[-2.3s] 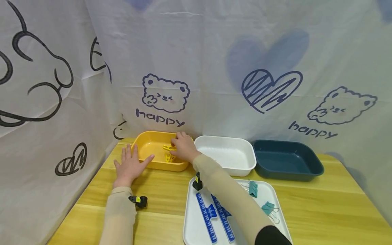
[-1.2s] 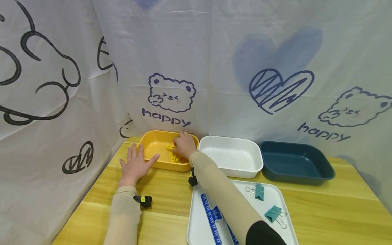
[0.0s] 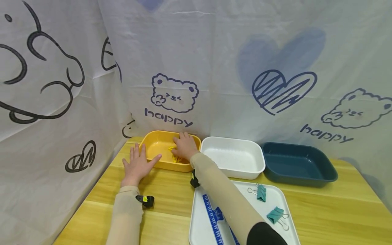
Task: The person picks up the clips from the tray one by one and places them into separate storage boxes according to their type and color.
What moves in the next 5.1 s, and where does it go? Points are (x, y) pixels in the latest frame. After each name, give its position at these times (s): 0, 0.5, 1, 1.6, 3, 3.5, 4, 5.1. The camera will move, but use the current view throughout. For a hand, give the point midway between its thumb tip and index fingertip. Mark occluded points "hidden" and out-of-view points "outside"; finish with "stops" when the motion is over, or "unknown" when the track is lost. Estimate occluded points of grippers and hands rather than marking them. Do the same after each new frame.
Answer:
right hand: (173, 144) (172, 143) (174, 146) (178, 149) (194, 167) (200, 173) (209, 180) (222, 184)

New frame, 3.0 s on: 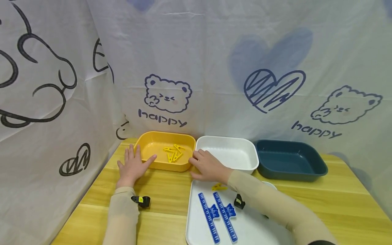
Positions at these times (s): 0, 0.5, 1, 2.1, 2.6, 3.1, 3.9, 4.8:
yellow clothespin: (219, 188) hidden hidden (217, 186) (214, 185) (209, 181) (194, 170) (177, 159)
right hand: (189, 166) (195, 172) (204, 178) (217, 182) (213, 181) (209, 178) (195, 168) (179, 157)

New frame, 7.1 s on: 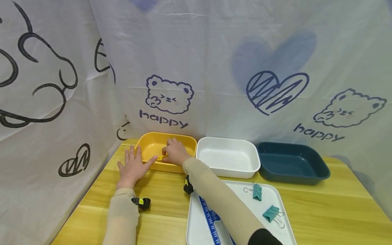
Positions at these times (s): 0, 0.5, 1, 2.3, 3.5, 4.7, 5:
right hand: (164, 156) (164, 157) (163, 150) (172, 152) (193, 164) (222, 184) (226, 191)

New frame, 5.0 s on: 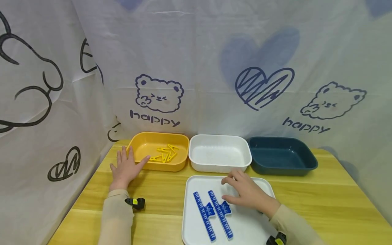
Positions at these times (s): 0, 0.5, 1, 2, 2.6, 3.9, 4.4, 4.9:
long blue ruler clip: (221, 214) (221, 214) (221, 214) (223, 214) (224, 209) (233, 185) (232, 176) (230, 165)
right hand: (219, 187) (222, 196) (222, 203) (223, 205) (225, 201) (235, 182) (234, 173) (231, 164)

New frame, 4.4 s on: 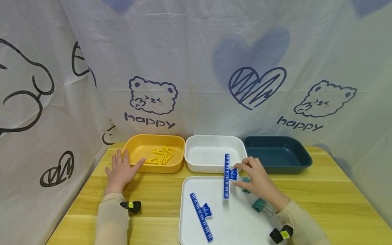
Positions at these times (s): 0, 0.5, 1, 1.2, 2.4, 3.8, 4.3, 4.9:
long blue ruler clip: (228, 176) (226, 165) (222, 160) (221, 158) (223, 148) (222, 157) stops
right hand: (230, 173) (227, 164) (223, 159) (223, 157) (224, 148) (222, 156) stops

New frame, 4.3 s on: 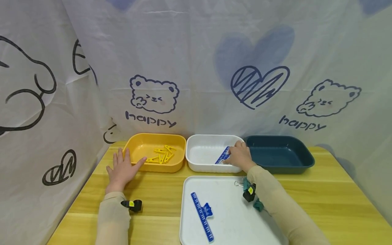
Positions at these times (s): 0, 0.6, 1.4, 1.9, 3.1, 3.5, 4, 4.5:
right hand: (224, 157) (223, 157) (221, 152) (221, 149) (226, 155) (224, 161) (219, 170) (212, 180)

